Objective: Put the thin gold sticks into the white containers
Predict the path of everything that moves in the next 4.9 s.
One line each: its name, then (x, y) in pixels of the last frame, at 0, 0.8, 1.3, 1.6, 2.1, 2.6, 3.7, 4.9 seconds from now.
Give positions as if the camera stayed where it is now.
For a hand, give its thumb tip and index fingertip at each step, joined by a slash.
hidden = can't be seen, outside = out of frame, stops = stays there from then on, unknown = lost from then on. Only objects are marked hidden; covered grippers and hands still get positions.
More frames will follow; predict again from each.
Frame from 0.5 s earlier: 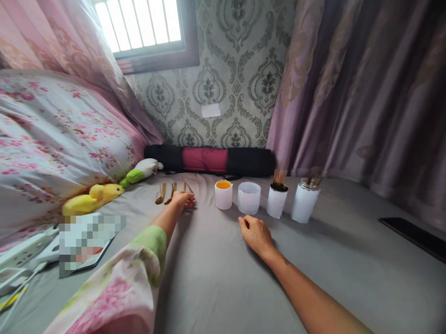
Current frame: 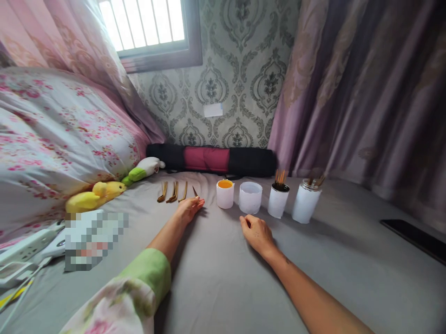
thin gold stick: (197, 195) (203, 204) (205, 208) (205, 204) (207, 195) (213, 194) (241, 217) (236, 219)
left hand: (200, 199)/(200, 197) (215, 212)/(215, 208) (220, 219)/(221, 212) (221, 220)/(222, 211) (221, 220)/(224, 214) (221, 221)/(226, 216) (218, 228)/(226, 220) (215, 228)/(221, 222)
right hand: (242, 218)/(244, 227) (242, 218)/(243, 228) (241, 218)/(242, 228) (241, 219)/(241, 226) (241, 220)/(240, 226) (241, 217)/(240, 225) (240, 219)/(235, 217) (234, 219)/(231, 221)

